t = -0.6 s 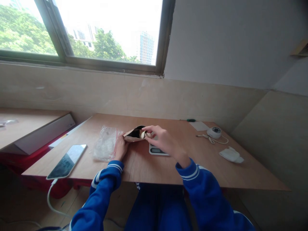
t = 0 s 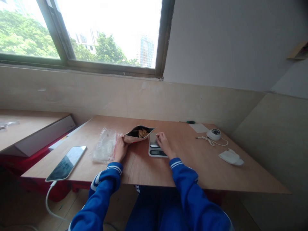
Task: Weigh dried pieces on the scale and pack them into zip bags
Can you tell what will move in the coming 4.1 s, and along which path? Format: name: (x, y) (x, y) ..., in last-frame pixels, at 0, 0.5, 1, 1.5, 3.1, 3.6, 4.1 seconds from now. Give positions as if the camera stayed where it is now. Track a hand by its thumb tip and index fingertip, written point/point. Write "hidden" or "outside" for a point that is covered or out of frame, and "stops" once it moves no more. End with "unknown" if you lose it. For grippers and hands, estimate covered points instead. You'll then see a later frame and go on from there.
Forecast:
large tan dried piece: hidden hidden hidden (145, 127) (159, 140) stops
right hand: (157, 139)/(155, 137) (147, 131)/(141, 133) (142, 136)/(138, 136) (150, 126)/(147, 125) (140, 141)/(139, 142) (140, 138)/(140, 137) (170, 132)/(171, 134)

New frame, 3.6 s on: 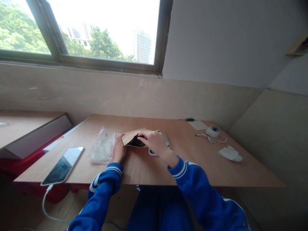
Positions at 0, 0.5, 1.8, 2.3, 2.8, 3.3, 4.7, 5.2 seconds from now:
brown paper pouch with red label: hidden hidden (134, 123) (136, 124) (138, 126) (140, 130) (135, 130) (134, 128)
dark brown dried piece: hidden (168, 132) (163, 135) (163, 135) (163, 136) (178, 140) stops
right hand: (140, 137)/(140, 136) (170, 130)/(171, 132) (176, 138)/(173, 140) (175, 138)/(172, 140) (165, 135)/(166, 135) (176, 133)/(174, 132) (143, 137)/(141, 137) (135, 144)/(130, 140)

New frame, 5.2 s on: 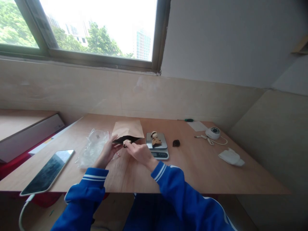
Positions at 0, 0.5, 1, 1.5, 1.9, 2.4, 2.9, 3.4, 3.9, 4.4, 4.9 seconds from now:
brown paper pouch with red label: (128, 131) (130, 133) (133, 134) (134, 135) (134, 135) (134, 135) (134, 135) (134, 135) (132, 133) (126, 133) (126, 133)
small pale dried piece: (127, 143) (164, 135) (165, 138) stops
clear zip bag with red seal: hidden hidden hidden hidden (103, 149) (141, 130) (130, 141) (161, 139) (188, 150) (161, 147) (152, 152)
clear zip bag with red seal: hidden hidden hidden hidden (102, 147) (140, 131) (124, 142) (107, 140) (102, 142) stops
left hand: (117, 134)/(123, 137) (120, 141)/(120, 136) (120, 144)/(119, 138) (113, 148)/(117, 142) (108, 148)/(109, 148) (137, 149)/(138, 142) (140, 156)/(141, 147) (102, 149)/(104, 141) (126, 146)/(133, 138) (145, 159)/(150, 151) (142, 155)/(143, 157)
right hand: (130, 148)/(125, 143) (166, 138)/(164, 134) (176, 146)/(171, 141) (178, 146)/(174, 142) (183, 147)/(181, 143) (149, 149)/(147, 142) (143, 149)/(140, 147) (169, 144)/(166, 143) (197, 156)/(194, 154) (167, 156)/(165, 156) (162, 152)/(160, 156)

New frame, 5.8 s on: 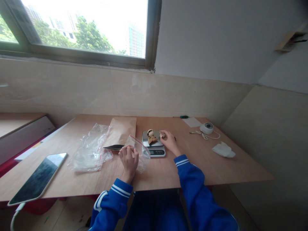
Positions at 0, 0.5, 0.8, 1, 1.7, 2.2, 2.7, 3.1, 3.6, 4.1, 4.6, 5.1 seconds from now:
round cream dried piece with dark rim: (151, 133) (151, 133) (151, 133) (151, 133) (151, 133) (151, 133) (151, 133) (151, 133) (151, 133) (151, 133) (146, 133) (136, 140)
large tan dried piece: (152, 139) (152, 139) (152, 139) (152, 139) (152, 139) (152, 139) (149, 139) (146, 138) (142, 138) (134, 151) (137, 151) (137, 152)
small pale dried piece: (163, 135) hidden hidden hidden (134, 149) (135, 145) (135, 156) (135, 156) (136, 156) hidden hidden hidden
clear zip bag with red seal: (138, 152) (136, 151) (132, 150) (128, 152) (135, 157) (134, 151) (135, 152) (135, 151) (136, 152) (134, 156) stops
left hand: (134, 149)/(135, 152) (130, 150)/(132, 152) (126, 151)/(128, 154) (121, 152)/(123, 155) (129, 153)/(131, 154) (130, 152)/(132, 153) (127, 152)/(129, 154) (127, 152)/(129, 153) (127, 151)/(129, 153) (126, 153)/(128, 153) (127, 152)/(128, 149) (128, 151)/(129, 150)
right hand: (161, 137)/(159, 131) (149, 136)/(144, 133) unknown

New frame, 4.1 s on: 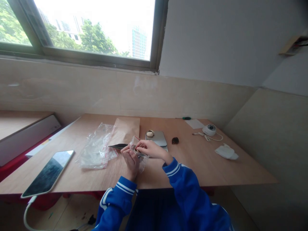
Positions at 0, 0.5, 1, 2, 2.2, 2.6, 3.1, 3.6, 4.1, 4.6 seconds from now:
round cream dried piece with dark rim: (150, 134) (149, 133) (141, 139) (130, 149) (134, 149) (141, 151) (150, 155) (157, 155) (157, 159) (150, 162)
large tan dried piece: (138, 150) (141, 150) (141, 151) hidden hidden (146, 153) (149, 161) (157, 162) (153, 164) (153, 165)
clear zip bag with red seal: (139, 155) (139, 152) (139, 153) (130, 149) (133, 150) (142, 149) (149, 154) (155, 155) (153, 157) (148, 158)
left hand: (131, 152)/(132, 152) (131, 151)/(132, 148) (133, 150)/(134, 149) (126, 153)/(126, 152) (128, 154)/(127, 153) (130, 148)/(130, 145) (134, 149)/(136, 151) (141, 151)/(142, 149) stops
right hand: (137, 150)/(135, 150) (150, 137)/(148, 132) (139, 139)/(141, 139) (138, 154)/(141, 143) (139, 153)/(140, 152) (154, 148)/(151, 147) (166, 150)/(162, 150) (170, 150)/(166, 150) (161, 151)/(155, 152) (148, 154)/(144, 153)

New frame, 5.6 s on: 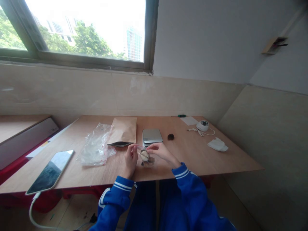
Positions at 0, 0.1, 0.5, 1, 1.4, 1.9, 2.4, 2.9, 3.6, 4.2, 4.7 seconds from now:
clear zip bag with red seal: (148, 157) (149, 157) (147, 155) (144, 153) (144, 153) (143, 155) (141, 155) (143, 156) (144, 157) (144, 156) (145, 153)
right hand: (145, 151)/(146, 150) (147, 150)/(147, 150) (147, 147)/(145, 147) (140, 146)/(140, 147) (138, 145)/(138, 147) (136, 147)/(136, 148) (137, 147)/(136, 150) (139, 149)/(139, 151) (141, 150)/(142, 151) (144, 150)/(143, 148) (155, 148)/(154, 149)

